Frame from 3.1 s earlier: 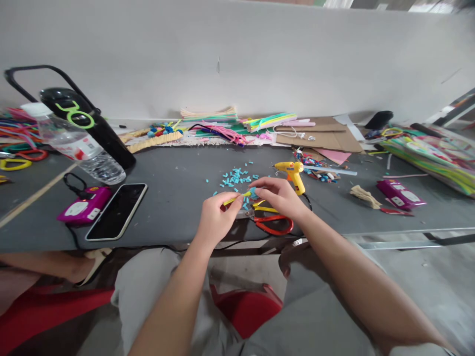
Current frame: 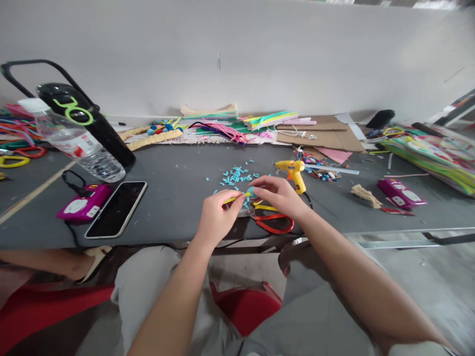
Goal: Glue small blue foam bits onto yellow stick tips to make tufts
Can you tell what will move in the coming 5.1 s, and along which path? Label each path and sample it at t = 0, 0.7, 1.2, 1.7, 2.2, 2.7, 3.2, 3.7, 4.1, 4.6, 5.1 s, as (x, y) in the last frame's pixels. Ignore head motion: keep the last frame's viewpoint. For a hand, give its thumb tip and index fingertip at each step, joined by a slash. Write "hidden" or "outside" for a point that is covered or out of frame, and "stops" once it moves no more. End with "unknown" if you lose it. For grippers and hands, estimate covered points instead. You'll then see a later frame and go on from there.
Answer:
yellow stick with blue tuft: (246, 194) (233, 185) (221, 152) (220, 154) (227, 162) (227, 162) (231, 166) (235, 170) stops
yellow hot glue gun: (293, 170) (293, 170) (293, 170) (292, 169) (290, 161) (272, 161) (274, 171) (273, 178) stops
left hand: (245, 198)/(246, 199) (234, 185)/(234, 194) (220, 157)/(221, 166) (217, 160)/(220, 168) (225, 166)/(227, 175) (224, 166)/(227, 175) (229, 170)/(231, 177) (235, 174)/(233, 181) stops
right hand: (253, 190)/(250, 188) (261, 182)/(258, 176) (274, 198)/(281, 202) (287, 181)/(298, 182) (283, 171)/(285, 175) (265, 168)/(267, 171) (260, 182)/(261, 182) (259, 185)/(258, 185) (260, 186)/(259, 189) stops

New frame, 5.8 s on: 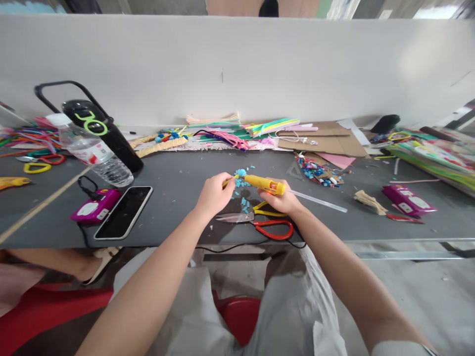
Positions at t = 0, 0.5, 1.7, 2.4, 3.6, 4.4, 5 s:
yellow stick with blue tuft: (237, 176) (237, 176) (227, 170) stops
yellow hot glue gun: (269, 185) (270, 185) (283, 174) stops
left hand: (237, 180)/(235, 188) (236, 180)/(234, 188) (227, 174)/(226, 182) (228, 175)/(228, 183) (229, 176)/(228, 184) stops
right hand: (261, 193)/(260, 195) (262, 191)/(261, 194) (258, 195)/(262, 195) (248, 180)/(251, 183) (247, 180)/(251, 184) (247, 181)/(251, 185) (244, 196)/(246, 192)

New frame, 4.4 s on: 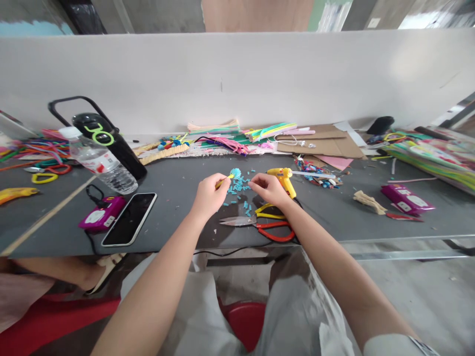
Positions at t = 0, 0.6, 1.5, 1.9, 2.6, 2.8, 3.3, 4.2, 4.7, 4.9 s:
yellow stick with blue tuft: (231, 176) (230, 176) (230, 181) (231, 181) (227, 177) (219, 172) (223, 174) (231, 171) stops
left hand: (231, 180)/(230, 187) (228, 180)/(227, 189) (227, 183)/(225, 192) (229, 183)/(227, 191) (224, 180)/(224, 188) (217, 176)/(219, 183) (220, 177)/(218, 186) (231, 176)/(230, 184) (231, 172)/(230, 183) (233, 173)/(232, 183)
right hand: (248, 184)/(252, 188) (246, 199)/(247, 195) (248, 192)/(247, 193) (247, 207)/(246, 206) (247, 202)/(245, 202) (250, 191)/(247, 190) (238, 190)/(236, 189) (232, 183)/(241, 177) (233, 179)/(234, 180) (235, 179)/(237, 182)

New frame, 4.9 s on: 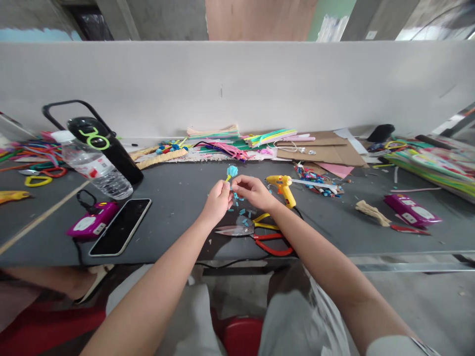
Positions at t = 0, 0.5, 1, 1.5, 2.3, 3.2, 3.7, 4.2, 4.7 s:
right hand: (232, 188)/(234, 190) (238, 181)/(239, 182) (238, 181)/(239, 184) (238, 181)/(240, 184) (237, 186)/(238, 182) (238, 183)/(239, 184) (249, 172)/(253, 183) (243, 175)/(242, 180) (239, 182)/(241, 178)

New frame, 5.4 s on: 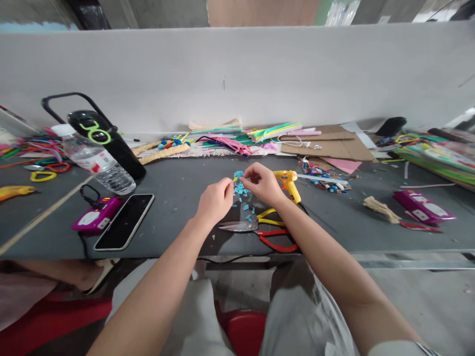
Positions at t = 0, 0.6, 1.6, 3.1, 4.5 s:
right hand: (241, 179)/(246, 179) (245, 183)/(239, 171) (242, 183)/(240, 177) (247, 192)/(245, 192) (238, 183)/(242, 183)

